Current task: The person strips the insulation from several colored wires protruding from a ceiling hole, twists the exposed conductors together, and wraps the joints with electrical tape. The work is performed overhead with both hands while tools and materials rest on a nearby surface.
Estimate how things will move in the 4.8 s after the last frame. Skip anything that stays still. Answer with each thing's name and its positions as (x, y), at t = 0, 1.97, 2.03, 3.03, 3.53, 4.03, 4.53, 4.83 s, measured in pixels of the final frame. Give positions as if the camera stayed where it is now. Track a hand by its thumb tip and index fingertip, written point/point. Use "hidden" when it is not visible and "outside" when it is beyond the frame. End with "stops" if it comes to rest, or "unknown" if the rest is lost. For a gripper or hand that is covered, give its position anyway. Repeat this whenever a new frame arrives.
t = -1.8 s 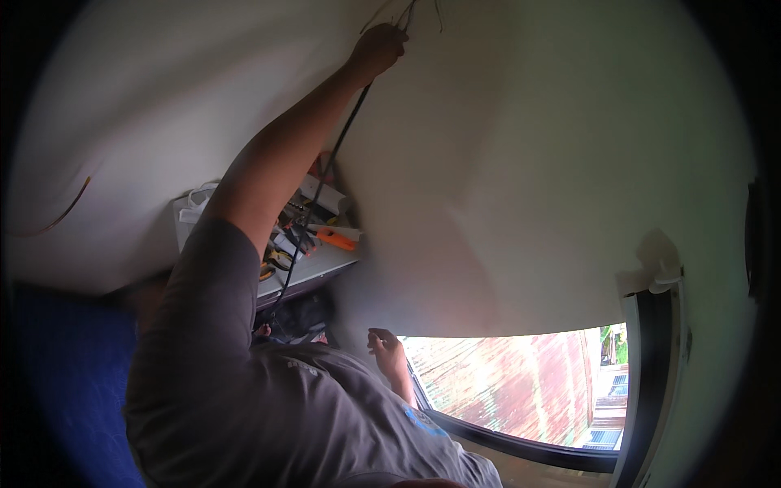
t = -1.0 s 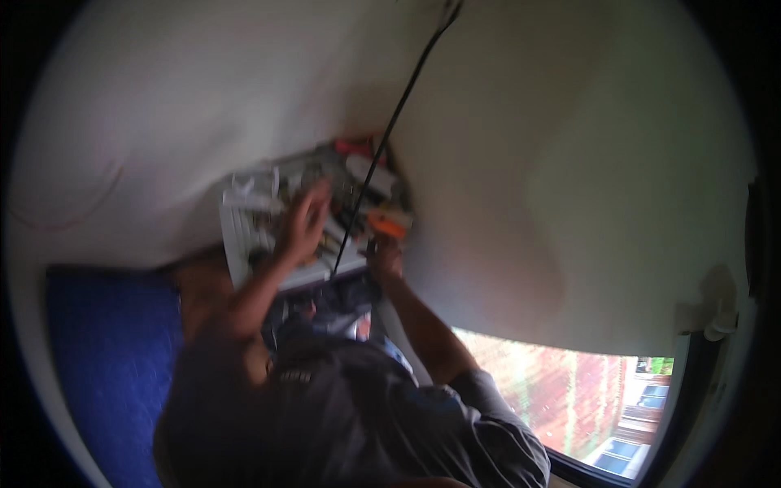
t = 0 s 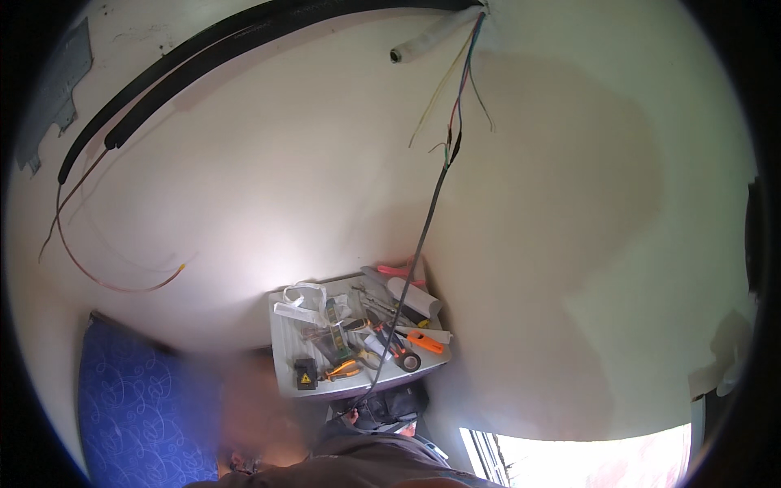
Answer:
blue-green wire: (477, 93) (477, 93) (477, 93) (477, 93) (482, 72) (486, 69) (470, 76) (485, 79)
left hand: (291, 406)/(290, 407) (297, 393)/(296, 397) (296, 394)/(295, 397) (298, 407)/(296, 411) (361, 373)/(367, 373) (350, 383)/(356, 382) (350, 393)/(356, 392) (354, 393)/(361, 391)
right hand: (449, 439)/(450, 439) (449, 406)/(448, 406) (448, 407)/(448, 406) (462, 376)/(461, 371) (512, 108)/(492, 107) (525, 111)/(518, 117) (460, 119)/(465, 136) (466, 149)/(465, 166)

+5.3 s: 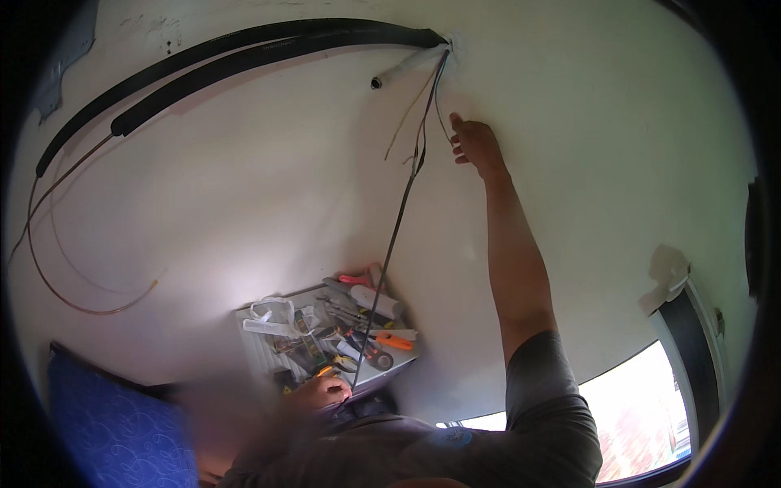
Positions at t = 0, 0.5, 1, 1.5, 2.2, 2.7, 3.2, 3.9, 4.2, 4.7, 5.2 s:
black sheathed cable: (382, 278) (382, 278) (382, 278) (382, 278) (381, 287) (383, 285) (383, 287) (373, 293) (377, 285) (385, 267) (401, 274)
blue-green wire: (437, 105) (443, 97) (453, 103) (443, 111) (443, 111) (443, 111) (443, 111) (443, 111) (443, 111) (441, 81) (442, 126)
yellow wire: (406, 115) (406, 115) (406, 115) (406, 115) (406, 115) (406, 115) (406, 115) (406, 115) (406, 115) (438, 85) (441, 85)
left hand: (346, 396)/(350, 394) (344, 394)/(347, 395) (348, 396)/(351, 395) (347, 392)/(350, 392) (354, 366)/(359, 363) (365, 168)/(370, 160) (420, 170)/(425, 173) (421, 189)/(419, 176) (390, 169)/(389, 152) (440, 117)/(448, 114) (458, 118)/(463, 116)
right hand: (455, 123)/(455, 135) (455, 129)/(447, 135) (456, 140)/(447, 140) (423, 194)/(415, 197) (416, 168)/(422, 159) (412, 174)/(416, 168) (427, 207)/(425, 201) (421, 159)/(425, 155) (414, 161)/(413, 157) (440, 140)/(438, 137) (465, 150)/(469, 142)

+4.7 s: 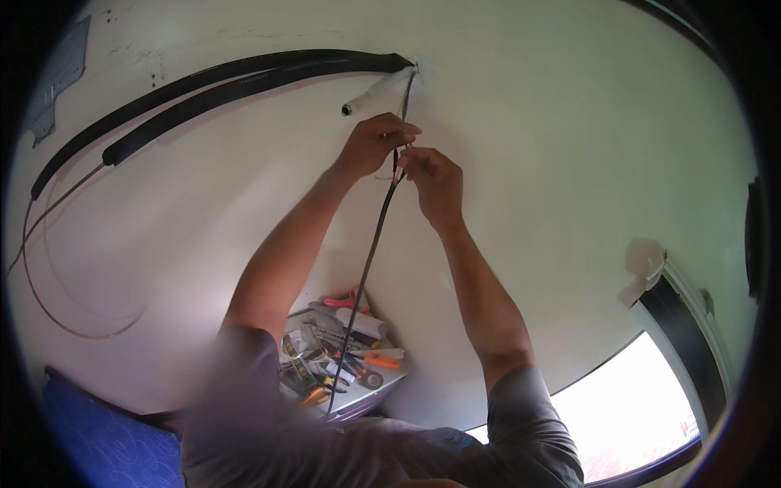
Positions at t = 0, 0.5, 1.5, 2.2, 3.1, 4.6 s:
black sheathed cable: (362, 285) (378, 291) stops
blue-green wire: (405, 104) (408, 146) stops
yellow wire: (403, 107) (405, 107) (414, 96) (409, 94) (408, 90) (408, 101)
left hand: (406, 138)/(414, 134) (423, 138)/(429, 135) (415, 104)/(418, 112) (400, 95)/(407, 104) (399, 90)/(406, 98) (402, 113)/(405, 115)
right hand: (406, 160)/(405, 157) (431, 168)/(435, 159) (430, 86)/(421, 86) (426, 89)/(419, 90) (416, 91)/(417, 86) (420, 99)/(417, 94)

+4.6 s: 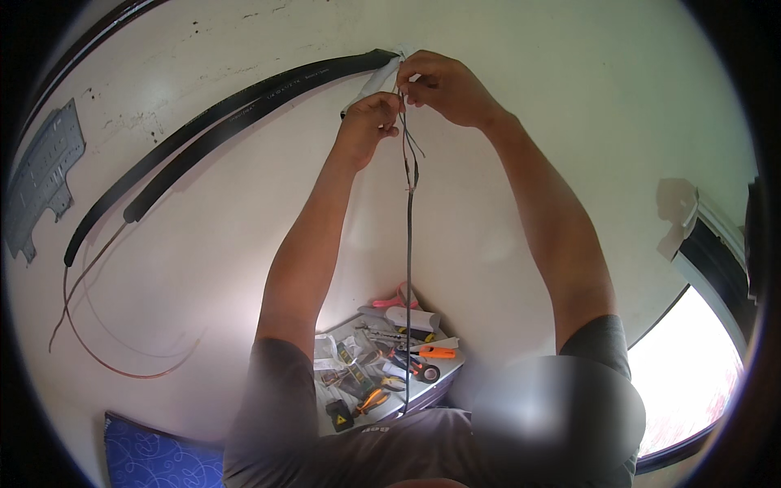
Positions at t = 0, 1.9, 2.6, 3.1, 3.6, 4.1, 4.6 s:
blue-green wire: (409, 132) (393, 108) (392, 109) (393, 111) (394, 110) (398, 107) (398, 99)
yellow wire: (399, 93) (402, 111) (397, 113) (401, 115) (400, 116) (392, 116) (391, 99)
left hand: (396, 106)/(400, 107) (423, 146)/(423, 152) (412, 142)/(420, 146) (424, 150)/(427, 154) (424, 154)/(426, 157) (412, 153)/(414, 153) (411, 128)/(412, 129)
right hand: (407, 88)/(403, 83) (439, 162)/(440, 149) (431, 156)/(419, 138) (440, 164)/(434, 148) (433, 166)/(432, 153) (426, 192)/(420, 181) (415, 181)/(418, 175)

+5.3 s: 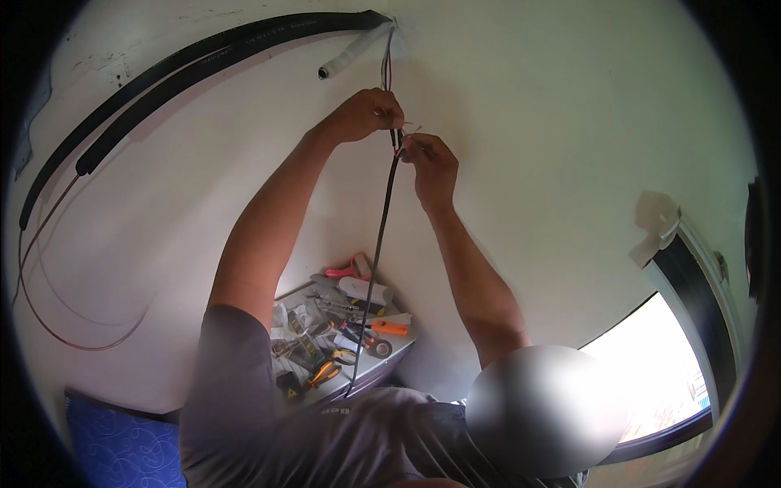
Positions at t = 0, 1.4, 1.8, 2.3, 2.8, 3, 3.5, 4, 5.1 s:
blue-green wire: (383, 66) (382, 83) stops
yellow wire: (387, 76) (390, 102) (393, 99) (397, 101) (398, 97) (397, 96) (395, 94) (395, 93) (402, 89)
left hand: (396, 124)/(396, 124) (403, 144)/(402, 137) (414, 134)/(415, 136) (422, 133)/(423, 135) (418, 129)/(422, 128) (418, 126)/(422, 128) (420, 120)/(423, 126) (423, 120)/(426, 124) (432, 123)/(434, 127)
right hand: (410, 144)/(406, 141) (415, 135)/(408, 136) (432, 134)/(424, 131) (435, 135)/(428, 130) (431, 130)/(426, 126) (430, 130)/(426, 126) (434, 126)/(430, 121) (436, 125)/(438, 124) (433, 137)/(432, 135)

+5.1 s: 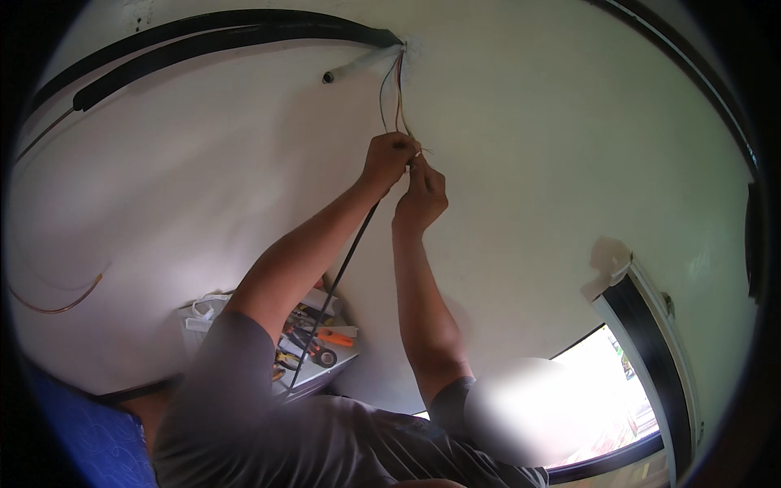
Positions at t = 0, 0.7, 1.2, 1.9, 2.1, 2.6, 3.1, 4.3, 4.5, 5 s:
black sheathed cable: (337, 281) (322, 272) (317, 271) (324, 274) (322, 276) (326, 275) (325, 276) (323, 271) stops
left hand: (417, 147)/(418, 151) (396, 131)/(393, 142) (399, 141)/(393, 150) (404, 142)/(400, 150) (403, 141)/(400, 150) (405, 140)/(402, 148) (405, 141)/(401, 149) (400, 143)/(397, 152) (397, 139)/(393, 148) (396, 138)/(392, 147)
right hand: (417, 160)/(416, 158) (410, 138)/(405, 138) (408, 139)/(406, 138) (408, 159)/(417, 148) (409, 160)/(415, 157) (412, 158)/(413, 150) (414, 143)/(415, 145) (406, 155)/(406, 147) (406, 149)/(411, 144) (403, 143)/(398, 152)

